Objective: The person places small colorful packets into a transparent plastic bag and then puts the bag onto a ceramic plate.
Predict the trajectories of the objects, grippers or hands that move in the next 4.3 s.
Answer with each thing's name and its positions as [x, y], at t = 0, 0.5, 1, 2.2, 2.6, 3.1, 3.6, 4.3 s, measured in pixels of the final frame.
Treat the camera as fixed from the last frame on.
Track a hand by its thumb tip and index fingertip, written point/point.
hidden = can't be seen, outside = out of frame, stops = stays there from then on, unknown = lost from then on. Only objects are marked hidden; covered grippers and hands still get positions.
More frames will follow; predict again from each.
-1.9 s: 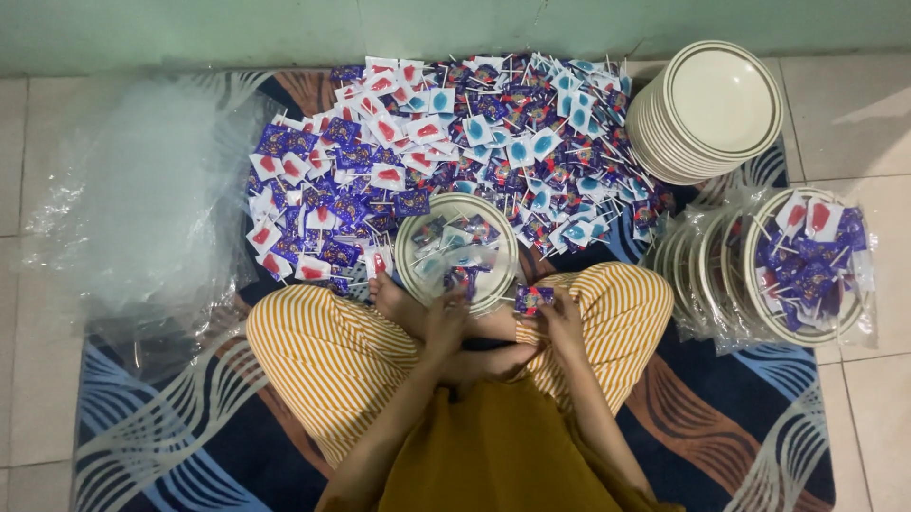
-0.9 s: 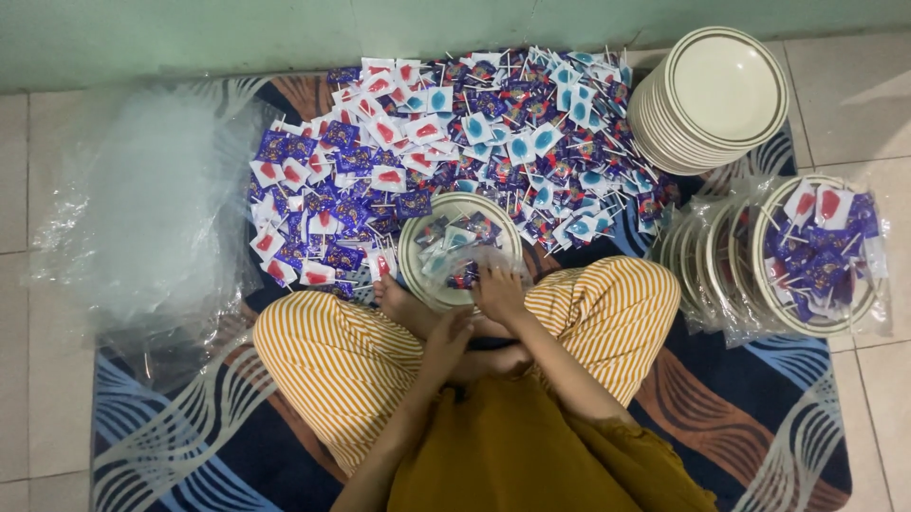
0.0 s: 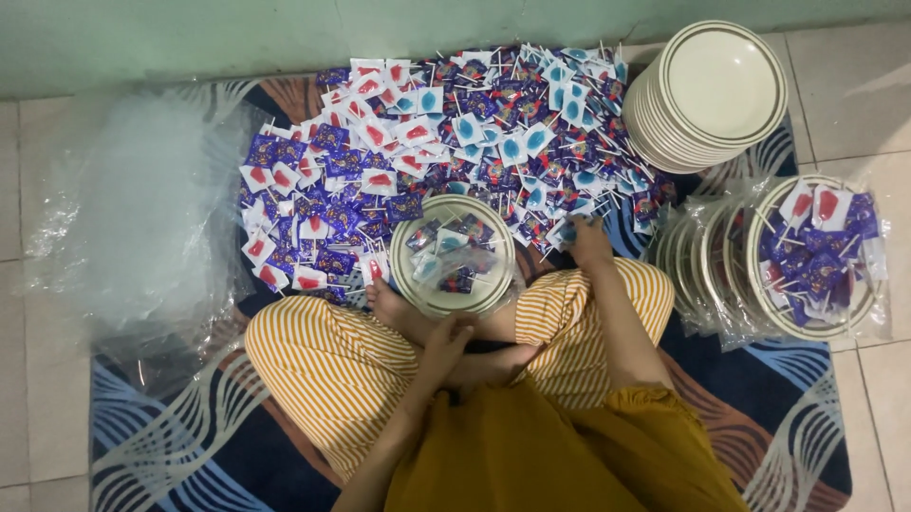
blue and white lollipop packet: [565, 232] [571, 230] [471, 329] hidden hidden hidden hidden hidden
purple and blue lollipop packet: hidden [579, 228] [502, 317] [507, 295] [470, 278] hidden hidden hidden
left hand: [471, 326]/[475, 314] [466, 323]/[470, 310] [461, 310]/[461, 312] [489, 292]/[455, 270] [484, 336]/[470, 314] [467, 346]/[462, 331] [464, 345]/[461, 333] [485, 337]/[484, 329]
right hand: [566, 246]/[566, 219] [549, 237]/[562, 228] [486, 333]/[485, 321] [519, 314]/[514, 291] [473, 301]/[458, 283] [447, 271]/[457, 280] [514, 289]/[501, 285] [557, 243]/[560, 228]

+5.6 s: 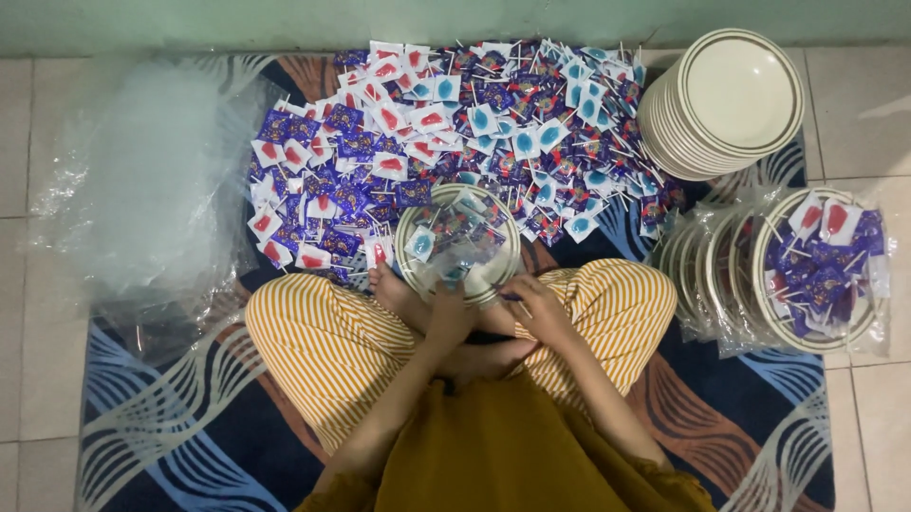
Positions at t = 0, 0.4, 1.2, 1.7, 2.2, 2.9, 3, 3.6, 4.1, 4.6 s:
purple lollipop packets: hidden hidden hidden hidden [653, 219] [658, 196] [659, 192] [673, 202] [608, 216] [604, 215]
left hand: [476, 303]/[460, 275] [475, 311]/[471, 300] [472, 305]/[463, 289] [471, 298]/[468, 288] [474, 303]/[468, 288] [464, 332]/[474, 316] [466, 333]/[474, 317] [472, 326]/[478, 313] [475, 340]/[483, 329] [476, 349]/[481, 341]
right hand: [509, 302]/[500, 290] [494, 298]/[486, 292] [478, 299]/[473, 281] [507, 303]/[487, 285] [619, 234]/[618, 236] [638, 207]/[687, 186] [642, 207]/[690, 184] [632, 206]/[672, 200] [580, 232]/[591, 221] [585, 206]/[595, 205]

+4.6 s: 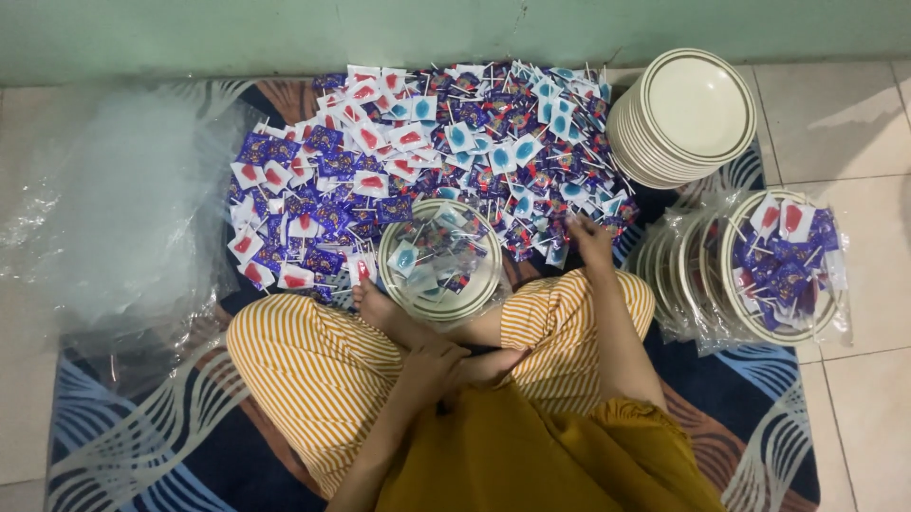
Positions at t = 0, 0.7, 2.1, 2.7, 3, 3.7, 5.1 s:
purple lollipop packets: [581, 225] [560, 231] [453, 295] [460, 280] hidden hidden hidden
purple lollipop packet: hidden hidden hidden hidden hidden [569, 242] [509, 328]
left hand: [463, 362]/[468, 354] [469, 349]/[472, 337] [464, 337]/[458, 328] [453, 349]/[447, 337] [459, 350]/[454, 335] [477, 350]/[472, 337] [473, 343]/[474, 313]
right hand: [562, 217]/[572, 216] [563, 218]/[557, 221] [463, 313]/[462, 297] [466, 295]/[465, 276] [479, 314]/[461, 298] [544, 266]/[557, 241] [500, 330]/[496, 309]

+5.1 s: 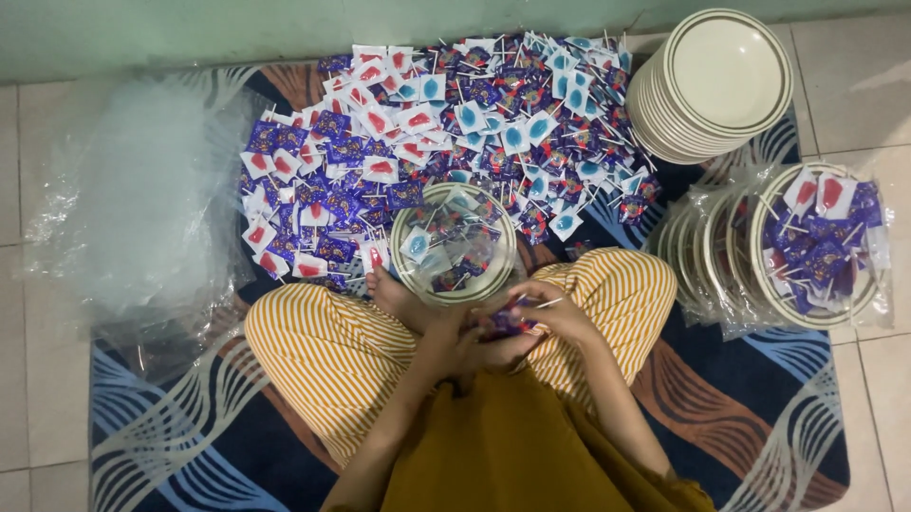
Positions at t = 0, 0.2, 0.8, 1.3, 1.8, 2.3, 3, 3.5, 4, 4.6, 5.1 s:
purple lollipop packet: [495, 327] [457, 282] [462, 270] hidden hidden hidden hidden hidden hidden hidden hidden
purple lollipop packet: [518, 313] [545, 296] [491, 287] [468, 261] hidden hidden hidden hidden hidden hidden hidden
blue and white lollipop packet: [565, 225] [565, 225] [565, 225] [565, 225] [561, 225] [562, 223] [605, 214] [471, 330] [476, 298] [465, 263] hidden
purple and blue lollipop packet: [632, 208] [632, 208] [632, 208] [632, 208] [632, 208] [632, 208] [618, 204] [489, 326] [543, 294] [489, 289] [469, 266]
left hand: [482, 329]/[483, 298] [468, 309]/[473, 299] [469, 314]/[464, 300] [456, 338]/[451, 333] [459, 335]/[451, 329] [465, 341]/[462, 333] [461, 344]/[461, 336] [483, 336]/[480, 311] [474, 308]/[484, 300] [464, 323]/[467, 307] [435, 330]/[446, 315]
right hand: [510, 315]/[505, 293] [536, 289]/[542, 271] [484, 296]/[480, 280] [467, 281]/[454, 266] [558, 224]/[550, 209] [549, 260]/[569, 215] [600, 206]/[608, 203] [489, 329]/[486, 324] [544, 289]/[540, 269] [484, 303]/[485, 276] [448, 275]/[462, 261]

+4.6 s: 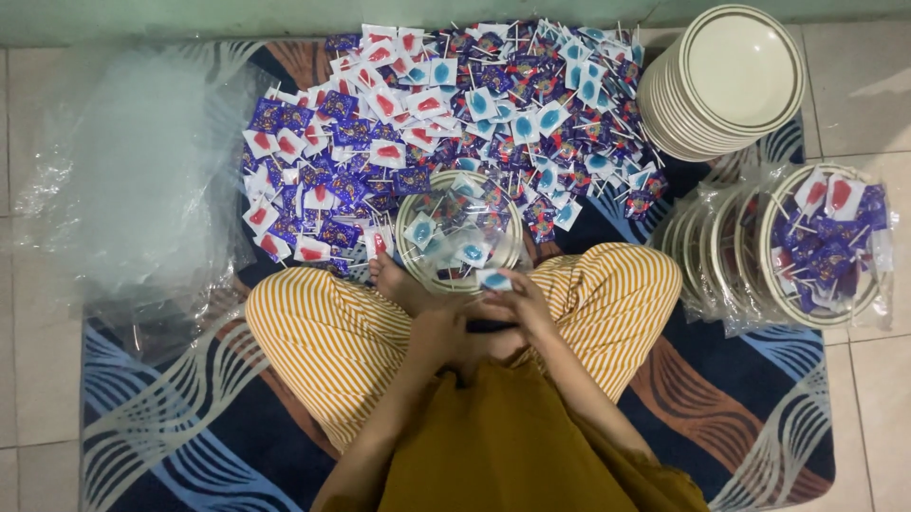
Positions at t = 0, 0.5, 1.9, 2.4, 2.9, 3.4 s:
purple and blue lollipop packet: [495, 280] [474, 257] hidden hidden hidden hidden
purple lollipop packets: hidden hidden [566, 214] [564, 217] [566, 222] [521, 303]
left hand: [471, 313]/[474, 297] [444, 319]/[455, 304] [487, 327]/[488, 320] [494, 332]/[495, 326] [480, 338]/[484, 327] [488, 324]/[487, 294]
right hand: [491, 294]/[492, 267] [454, 264]/[468, 251] [539, 243]/[567, 209] [553, 225]/[566, 213] [562, 232]/[569, 223] [531, 317]/[535, 297]

